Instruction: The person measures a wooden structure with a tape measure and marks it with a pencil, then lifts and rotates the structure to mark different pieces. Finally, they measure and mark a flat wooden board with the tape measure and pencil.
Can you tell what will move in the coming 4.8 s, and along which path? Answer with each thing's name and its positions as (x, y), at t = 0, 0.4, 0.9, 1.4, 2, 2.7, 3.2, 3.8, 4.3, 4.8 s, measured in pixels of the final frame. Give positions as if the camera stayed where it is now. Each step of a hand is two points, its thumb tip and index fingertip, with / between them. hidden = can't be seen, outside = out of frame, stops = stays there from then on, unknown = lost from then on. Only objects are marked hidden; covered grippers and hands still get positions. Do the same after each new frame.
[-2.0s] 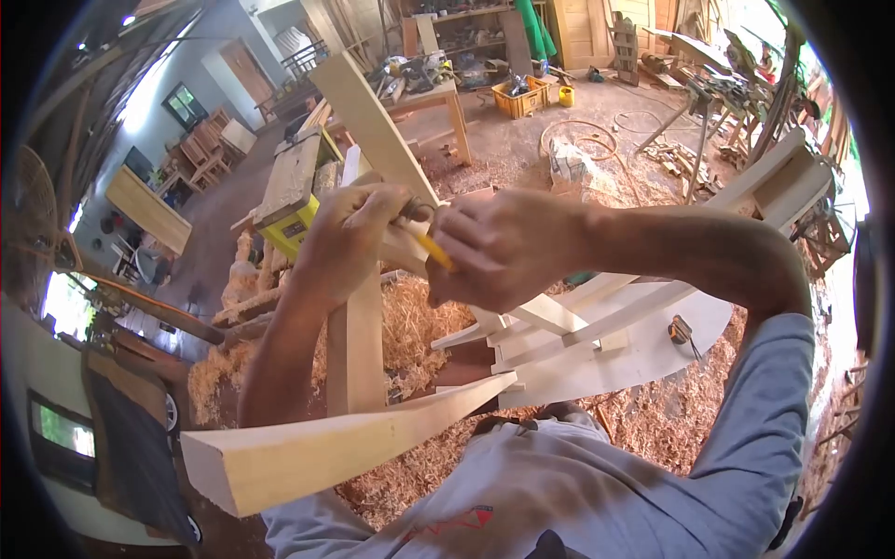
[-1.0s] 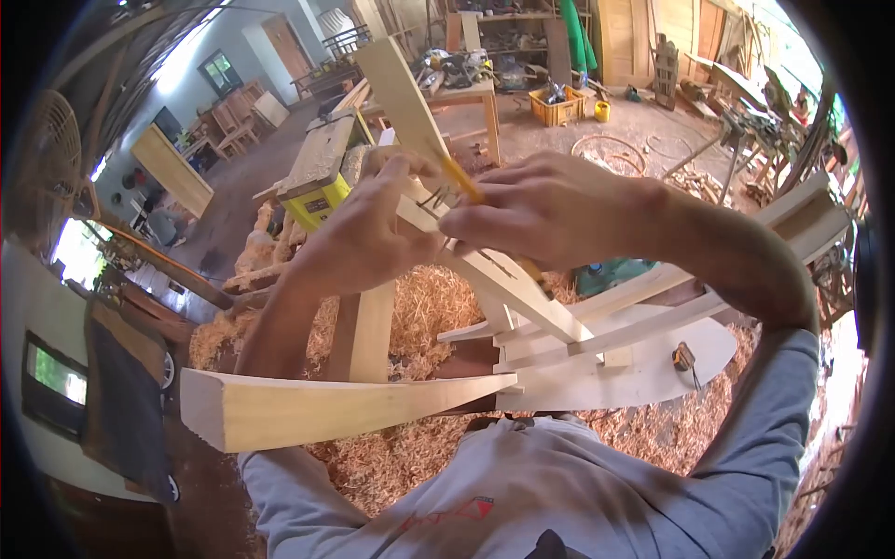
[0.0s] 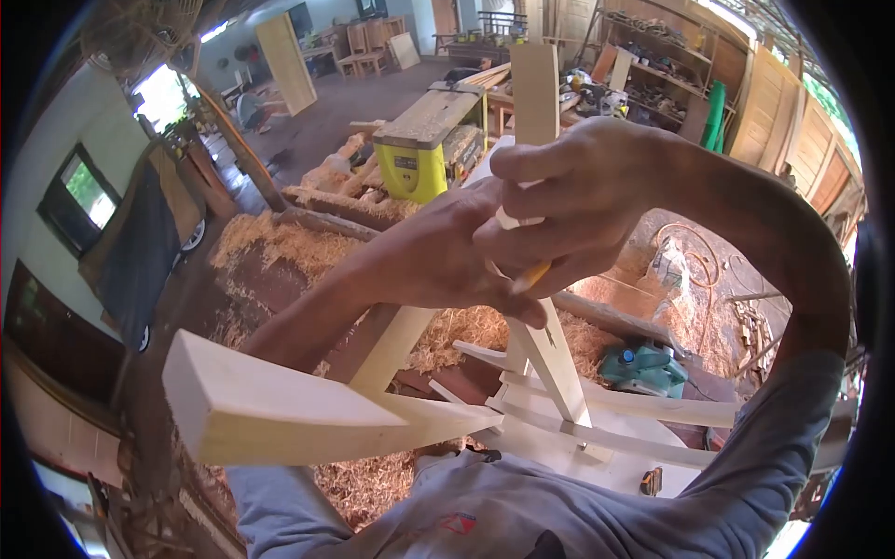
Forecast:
yellow pencil: (537, 271) (561, 185) (573, 213) (562, 213) (552, 234) (557, 197) (572, 253) (561, 276) (538, 280) (550, 288)
slatted wooden frame: (548, 349) (545, 337) (549, 337) (549, 345) (570, 345) (553, 341) (552, 332) (562, 339) (563, 353) (563, 353)
coiled metal wire spring: hidden (527, 252) (536, 252) (527, 250) (526, 251) (524, 253) (518, 248) (526, 241) (536, 237) (533, 232)
left hand: (520, 297)/(522, 249) (529, 279)/(527, 249) (537, 263)/(531, 180) (534, 271)/(547, 205) (541, 270)/(551, 193) (543, 273)/(534, 171) (532, 273)/(523, 163) (536, 263)/(540, 221) (545, 261)/(546, 233) (541, 260)/(540, 235)
right hand: (524, 267)/(515, 249) (530, 219)/(534, 204) (532, 220)/(544, 204) (546, 267)/(529, 201) (514, 268)/(532, 212) (536, 253)/(523, 194) (532, 260)/(538, 209) (532, 257)/(553, 238) (535, 251)/(567, 244) (539, 268)/(545, 241)

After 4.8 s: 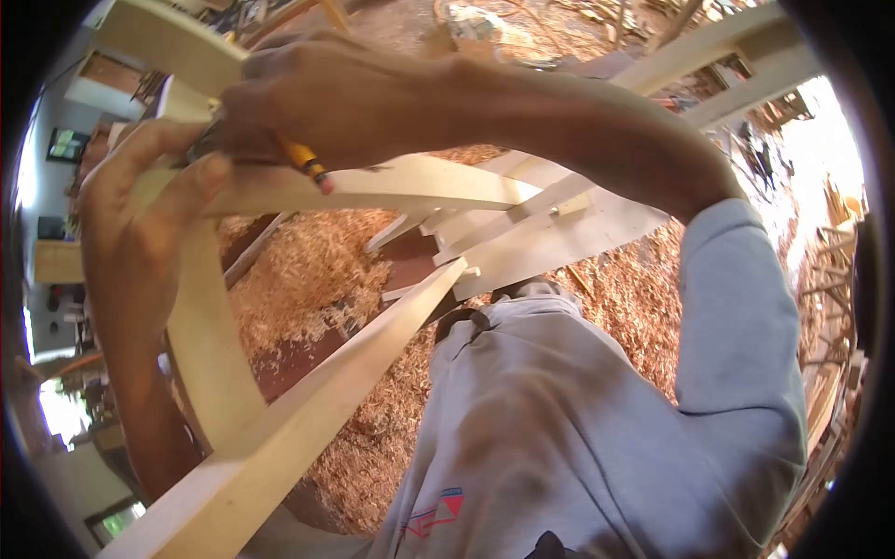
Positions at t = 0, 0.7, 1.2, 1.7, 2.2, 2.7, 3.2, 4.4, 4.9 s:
yellow pencil: (298, 152) (288, 142) (336, 73) (294, 147) (276, 155) (273, 160) (232, 171) (237, 149) (302, 145)
coiled metal wire spring: (200, 145) (221, 133) (212, 141) (213, 152) (199, 159) hidden hidden hidden (211, 130)
left hand: (219, 158)/(209, 139) (220, 151)/(210, 120) (198, 102)/(198, 113) (199, 121)/(194, 114) (225, 147)/(210, 105) (227, 122)/(193, 147) (215, 108)/(192, 133) (226, 100)/(210, 125) (207, 143)/(213, 97)
right hand: (261, 154)/(236, 130) (285, 156)/(272, 142) (285, 84)/(250, 65) (273, 126)/(240, 94) (271, 144)/(252, 98) (255, 199)/(249, 104) (213, 180)/(241, 103) (211, 184)/(271, 114) (248, 177)/(231, 72)

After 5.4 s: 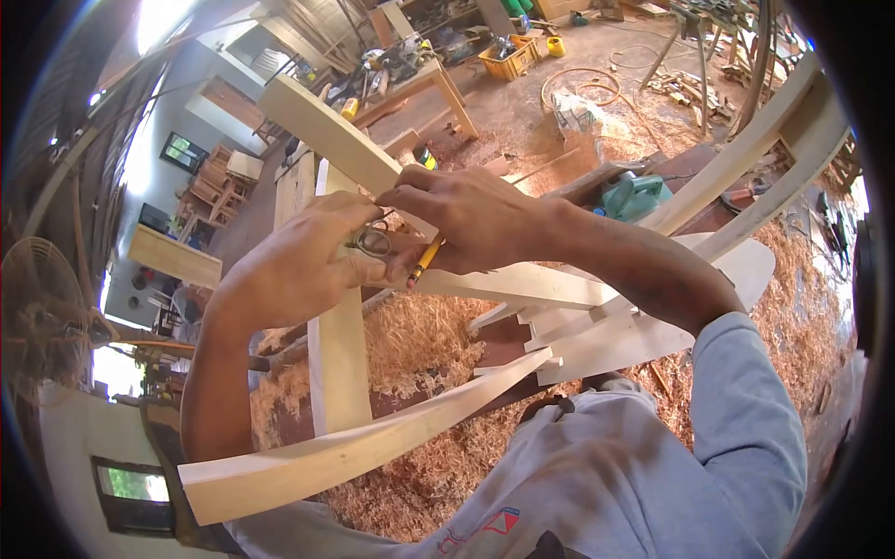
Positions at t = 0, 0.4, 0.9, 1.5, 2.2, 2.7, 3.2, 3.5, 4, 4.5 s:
yellow pencil: (431, 252) (419, 255) (415, 252) (409, 252) (459, 186) hidden hidden hidden hidden hidden
slatted wooden frame: (503, 284) (503, 284) (503, 284) (503, 284) (503, 284) (527, 275) (550, 235) (623, 207) (762, 183) (745, 207)
coiled metal wire spring: (371, 240) (371, 238) (373, 236) (372, 235) (612, 126) stops
left hand: (382, 269)/(376, 204) (400, 308)/(362, 191) (419, 291)/(376, 208) (420, 276)/(389, 219) (316, 310)/(290, 188) (366, 494)/(260, 426) (443, 328)/(264, 229) (738, 313)/(610, 184) (782, 328)/(764, 227) (560, 530)/(396, 427)
right hand: (414, 256)/(394, 202) (397, 262)/(390, 212) (388, 274)/(393, 218) (394, 271)/(400, 235) (436, 203)/(442, 179) unknown

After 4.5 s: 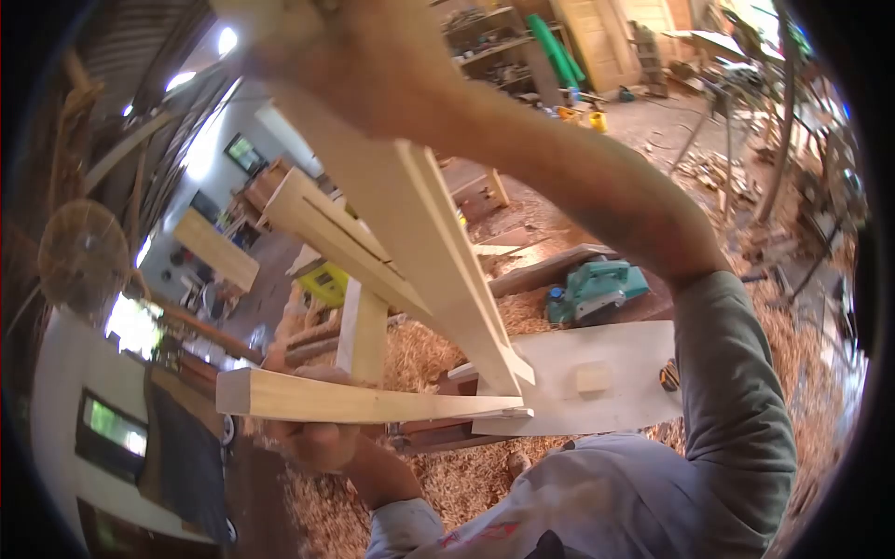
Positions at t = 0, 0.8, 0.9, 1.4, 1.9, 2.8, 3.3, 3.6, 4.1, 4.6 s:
slatted wooden frame: (420, 286) (459, 279) (453, 276) (393, 313) (374, 321) hidden hidden hidden (339, 349) (372, 332)
left hand: (310, 435)/(274, 359) (347, 269)/(353, 231) (327, 271)/(351, 229) (298, 289)/(324, 235) (308, 273)/(341, 231) unknown
right hand: (271, 32)/outside outside outside (172, 96)/(195, 89) (152, 144)/(180, 132) unknown

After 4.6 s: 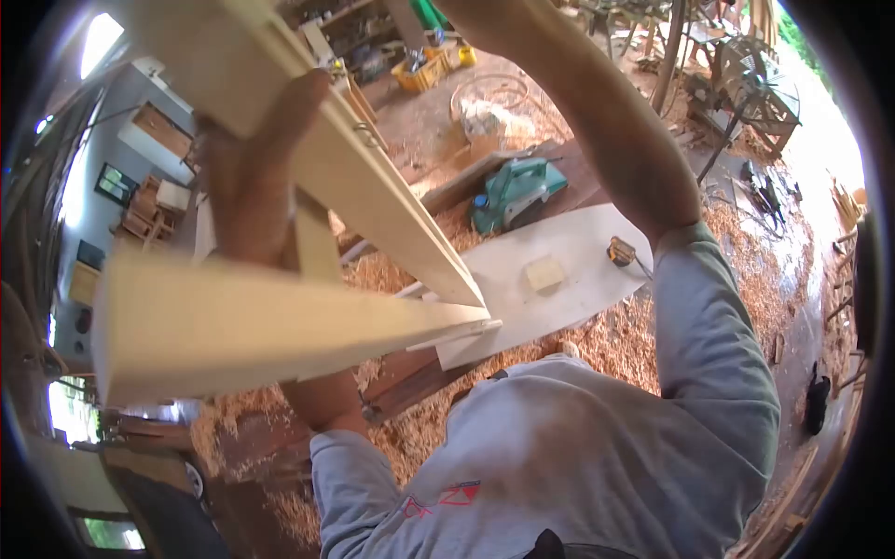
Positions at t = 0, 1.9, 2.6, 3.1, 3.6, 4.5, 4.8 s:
yellow pencil: hidden hidden hidden hidden (617, 243) (624, 230) (638, 207)
slatted wooden frame: (350, 224) (609, 223) (595, 255) (583, 274) (573, 269) (563, 254) (563, 256)
left hand: (305, 77)/(283, 58) (421, 305)/(398, 301) (430, 322)/(399, 324) (455, 302)/(451, 316) (463, 287)/(471, 303) (470, 256)/(469, 278) (468, 266)/(470, 286)
right hand: outside (727, 167)/(707, 162) (690, 212)/(681, 208) (712, 257)/(705, 256) (619, 254)/(631, 249) (613, 257)/(622, 254) (626, 230)/(633, 238)

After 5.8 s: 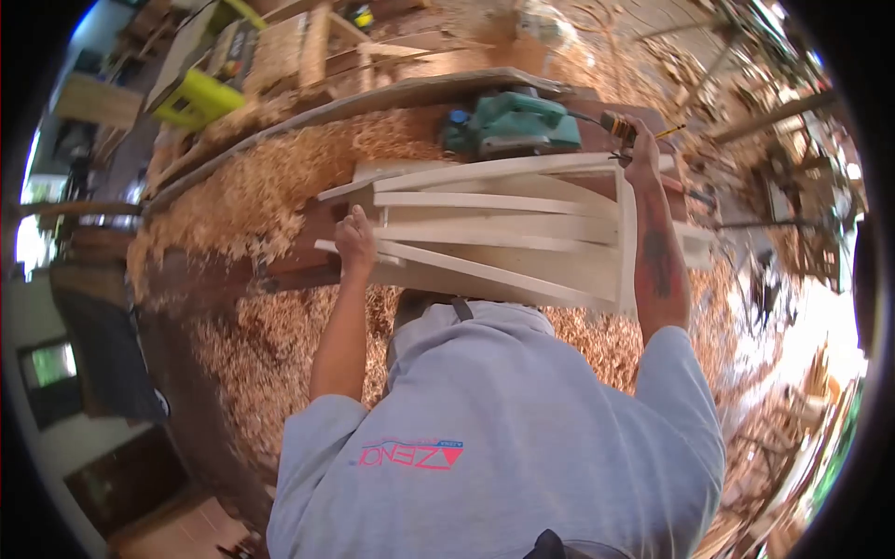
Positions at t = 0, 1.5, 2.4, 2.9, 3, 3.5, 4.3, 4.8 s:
yellow pencil: (668, 131) hidden (611, 227) (598, 230) (599, 231) (593, 232) stops
slatted wooden frame: (510, 224) (471, 225) (443, 224) (448, 225) (448, 225) (452, 223) stops
orange and black tape measure: (617, 126) hidden hidden (594, 152) (594, 152) (594, 152) hidden hidden
left hand: (363, 203)/(362, 218) (331, 228)/(331, 238) (298, 220)/(299, 224) (331, 226)/(336, 233) (327, 225)/(333, 230) (326, 230)/(327, 234) (328, 235)/(331, 238) (330, 238)/(335, 244)
right hand: (630, 114)/(626, 125) (615, 212)/(639, 226) (584, 221)/(608, 232) (582, 219)/(603, 238) (585, 221)/(605, 241) (579, 216)/(602, 239) (581, 217)/(603, 235) (582, 216)/(603, 231)

